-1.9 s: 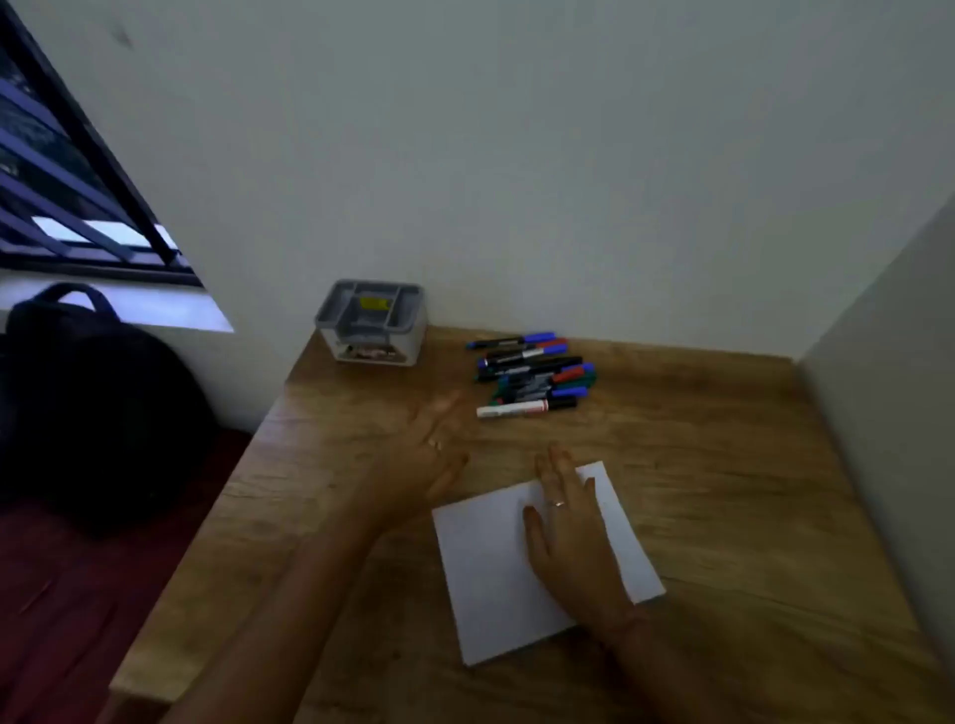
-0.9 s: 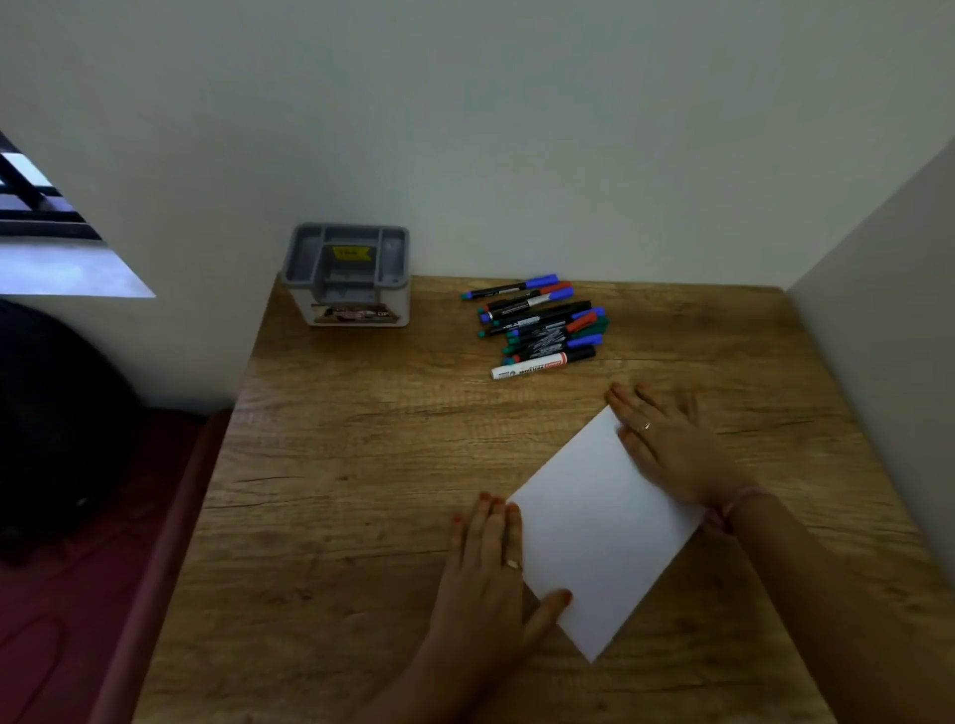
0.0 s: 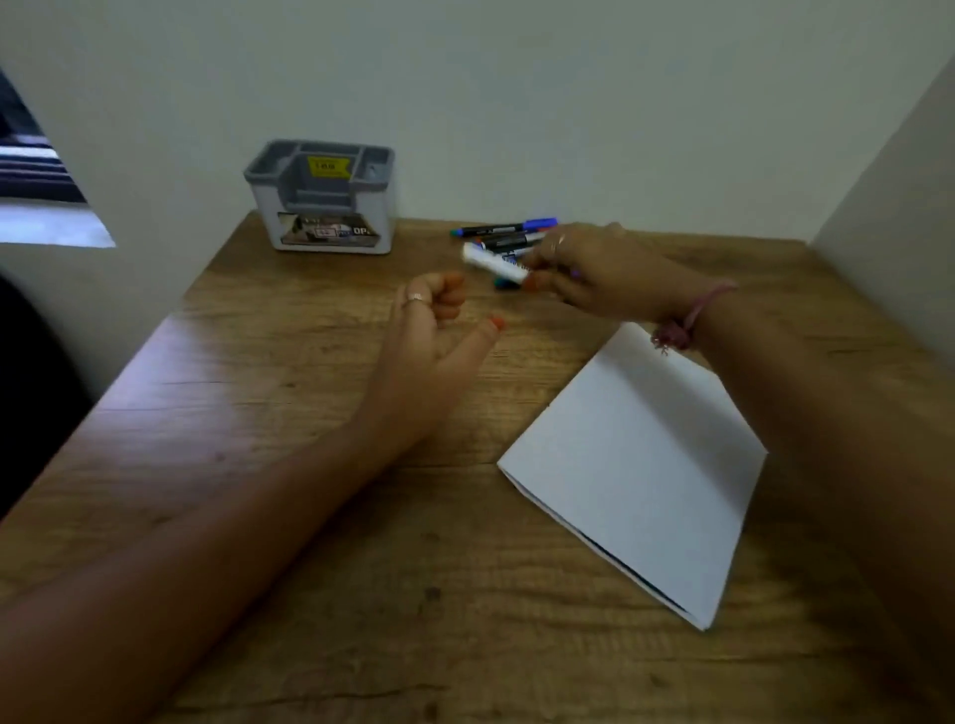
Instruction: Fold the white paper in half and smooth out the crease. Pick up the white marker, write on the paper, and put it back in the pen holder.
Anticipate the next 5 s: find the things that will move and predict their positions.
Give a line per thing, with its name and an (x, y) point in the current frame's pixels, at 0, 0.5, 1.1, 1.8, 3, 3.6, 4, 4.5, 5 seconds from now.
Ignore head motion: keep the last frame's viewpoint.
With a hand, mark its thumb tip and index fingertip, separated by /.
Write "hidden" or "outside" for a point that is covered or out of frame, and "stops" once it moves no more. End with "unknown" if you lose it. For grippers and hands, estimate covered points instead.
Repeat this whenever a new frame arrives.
white marker with black cap: (519, 275) (639, 320) (644, 342) (639, 416) (599, 422) (608, 406) (600, 403) (605, 397) (614, 377)
left hand: (501, 314)/(473, 273) (631, 353)/(665, 415) (626, 311)/(646, 384) (533, 455)/(566, 394) (518, 473)/(554, 404) (523, 453)/(553, 406) (521, 452)/(549, 405) (520, 451)/(552, 401) (505, 402)/(560, 375)
right hand: (525, 272)/(516, 269) (620, 335)/(570, 331) (685, 321)/(635, 292) (585, 443)/(556, 429) (536, 476)/(537, 458) (535, 464)/(547, 451) (533, 454)/(545, 445) (537, 454)/(553, 439) (548, 429)/(556, 417)

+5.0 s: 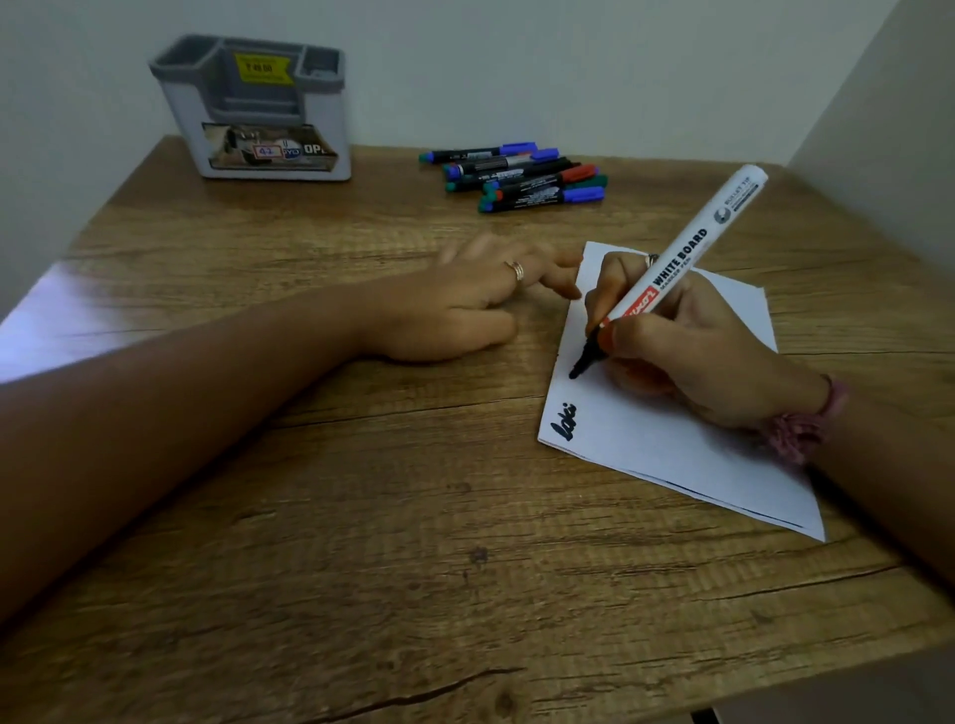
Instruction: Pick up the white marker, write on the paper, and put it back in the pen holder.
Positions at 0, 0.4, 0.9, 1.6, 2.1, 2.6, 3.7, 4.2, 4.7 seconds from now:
white marker with black cap: (670, 272) (651, 146) (621, 196) (540, 195) (530, 216) (422, 160) (192, 24) stops
left hand: (523, 328)/(581, 294) (504, 309)/(522, 237) (484, 262)/(500, 210) (452, 129)/(456, 112) (460, 165)/(460, 146) (400, 122)/(368, 64) (192, 2)/outside outside (478, 76)/(468, 78)
right hand: (593, 344)/(597, 331) (596, 163)/(576, 173) (584, 191)/(593, 198) (550, 205)/(536, 165) (543, 211)/(531, 212) (501, 290)/(510, 203) (517, 296)/(480, 228) (515, 303)/(484, 234) (495, 313)/(494, 243)

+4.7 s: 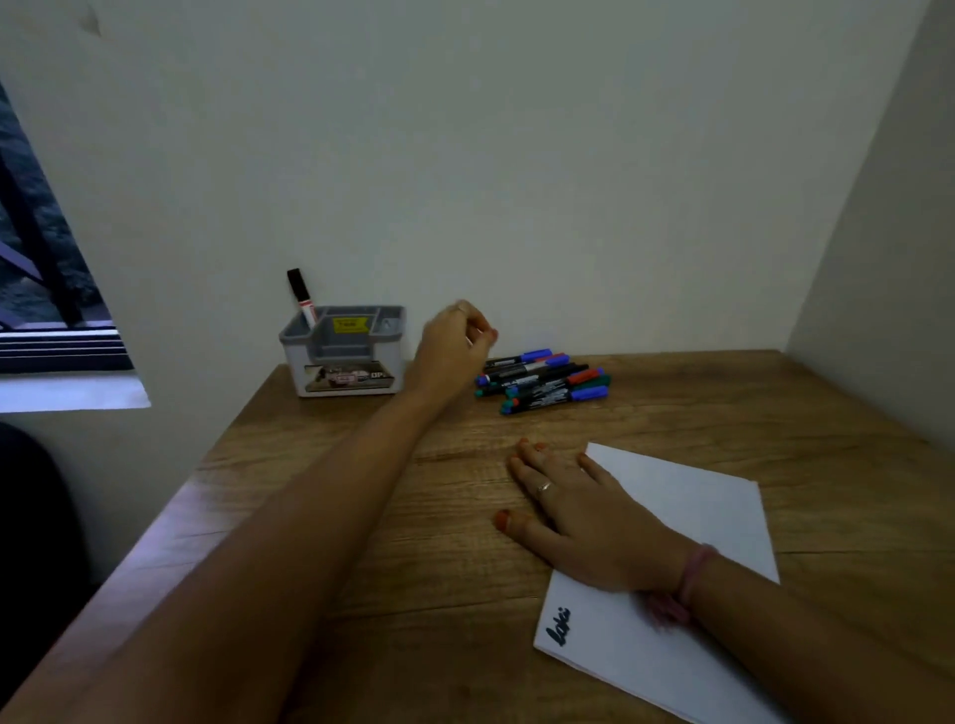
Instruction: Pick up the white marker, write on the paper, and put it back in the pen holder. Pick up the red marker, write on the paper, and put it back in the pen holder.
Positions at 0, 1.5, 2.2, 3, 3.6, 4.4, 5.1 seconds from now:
red-capped marker: (557, 385) (607, 374) (661, 410) (630, 479) (629, 487) (634, 475) (634, 467)
left hand: (491, 326)/(484, 326) (587, 427)/(609, 450) (564, 542)/(560, 486) (577, 577)/(568, 501) (571, 572)/(579, 496) (570, 562)/(587, 496) (570, 556)/(539, 517)
right hand: (500, 512)/(504, 447) (576, 401)/(567, 428) (612, 434)/(612, 428) (581, 558)/(580, 558) (572, 565)/(571, 570) (577, 554)/(578, 558) (575, 548)/(578, 545)

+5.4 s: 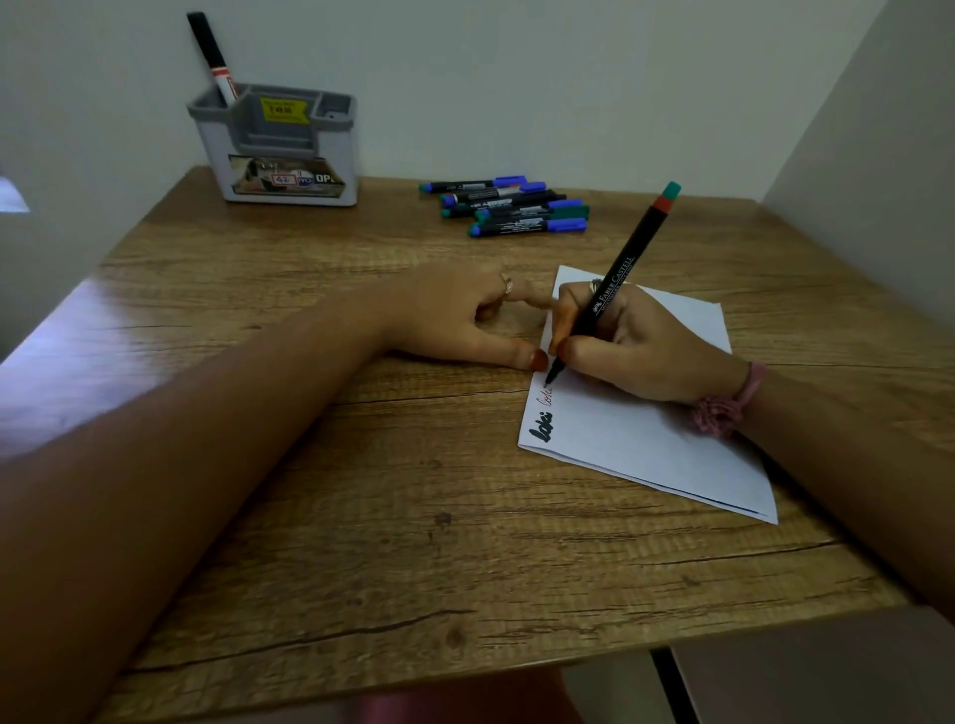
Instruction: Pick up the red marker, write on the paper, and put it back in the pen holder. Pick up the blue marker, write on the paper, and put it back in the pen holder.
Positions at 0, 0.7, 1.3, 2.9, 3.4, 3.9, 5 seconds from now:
red-capped marker: (612, 285) (632, 253) (584, 260) (132, 3) (208, 84) (210, 76) (210, 76)
blue-capped marker: (528, 227) (528, 227) (528, 227) (528, 227) (528, 227) (528, 227) (560, 222)
left hand: (549, 359)/(562, 293) (515, 300)/(516, 291) (517, 254)/(509, 219) outside (199, 44)/(163, 34) (256, 44)/(232, 36) (555, 180)/(561, 151)
right hand: (550, 348)/(552, 346) (592, 252)/(594, 249) (602, 240)/(549, 229) (538, 333)/(522, 262) unknown

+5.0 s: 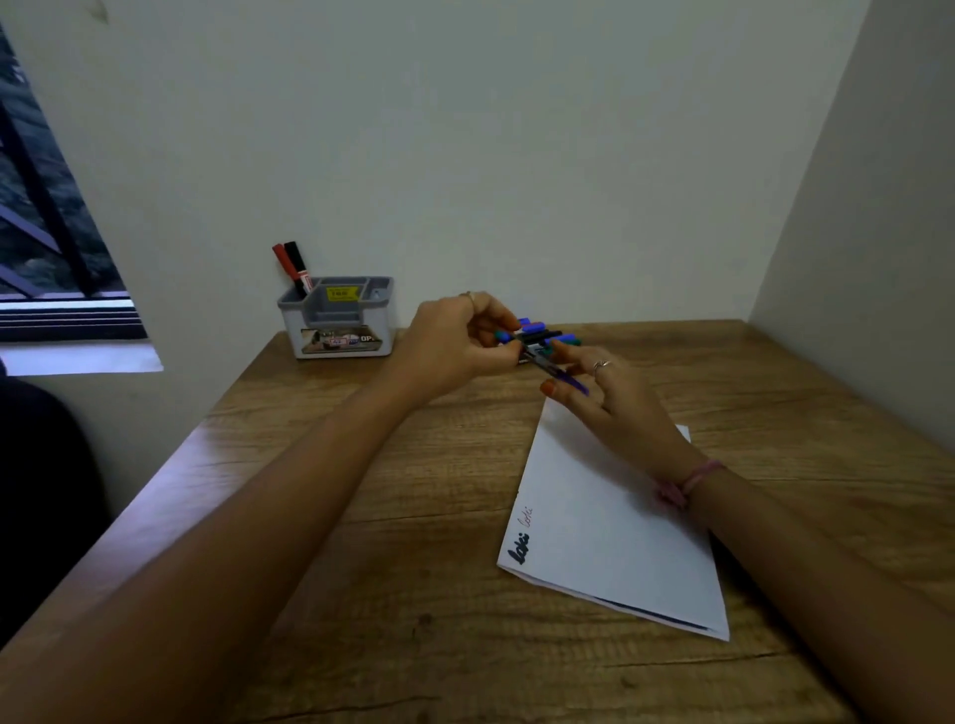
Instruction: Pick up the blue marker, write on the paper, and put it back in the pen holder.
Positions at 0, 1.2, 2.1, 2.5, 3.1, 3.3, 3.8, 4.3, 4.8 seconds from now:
blue-capped marker: (543, 363) (623, 329) (581, 415) (579, 421) (580, 416) (579, 415) (582, 415) (583, 413) (602, 402)
left hand: (518, 346)/(520, 326) (549, 433)/(552, 423) (525, 471)/(539, 440) (523, 469)/(538, 440) (522, 463)/(535, 443) (523, 465)/(535, 447) (521, 465)/(532, 448) (522, 462)/(533, 444) (530, 460)/(542, 398)
right hand: (545, 381)/(544, 346) (604, 332)/(583, 333) (532, 470)/(526, 468) (528, 478)/(528, 480) (531, 471)/(530, 476) (522, 470)/(529, 473) (525, 471)/(535, 473) (523, 468)/(533, 468) (546, 412)/(528, 419)

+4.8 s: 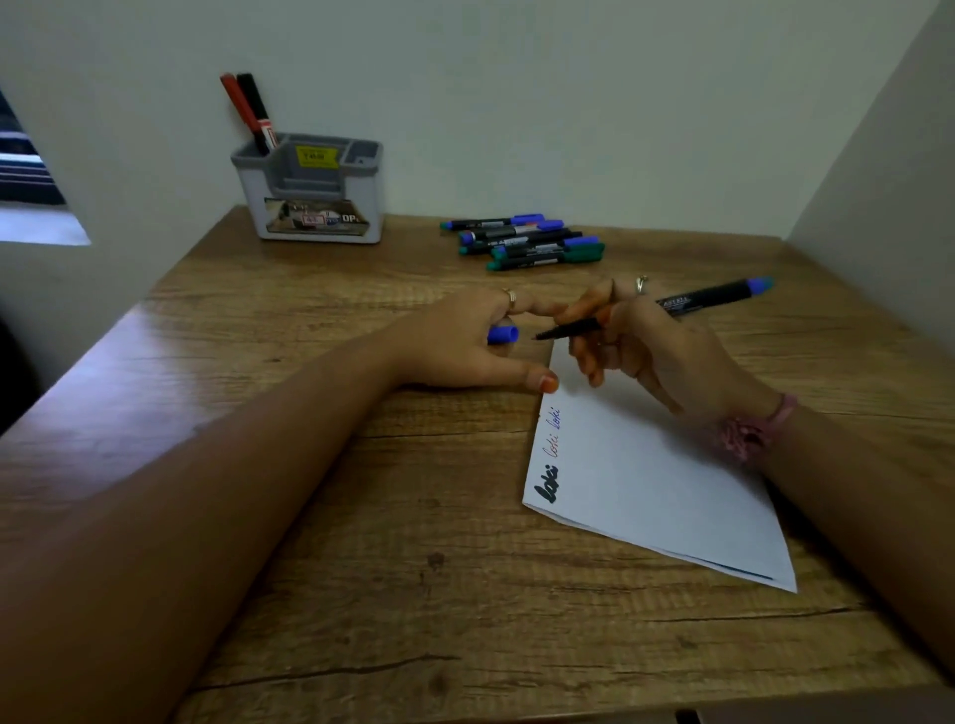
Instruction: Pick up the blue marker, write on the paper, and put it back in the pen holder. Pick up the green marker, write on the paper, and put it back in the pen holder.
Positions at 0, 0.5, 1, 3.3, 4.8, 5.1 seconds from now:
blue-capped marker: (655, 309) (627, 316) (592, 263) (236, 99) stops
green-capped marker: (546, 258) (546, 258) (546, 258) (546, 258) (583, 201) (585, 246)
left hand: (561, 374)/(577, 301) (566, 363)/(586, 316) (526, 227)/(527, 213) (198, 74)/(177, 73) (638, 66)/(614, 39) (594, 239)/(602, 302)
right hand: (593, 315)/(567, 324) (571, 327)/(566, 312) (623, 267)/(616, 265) unknown

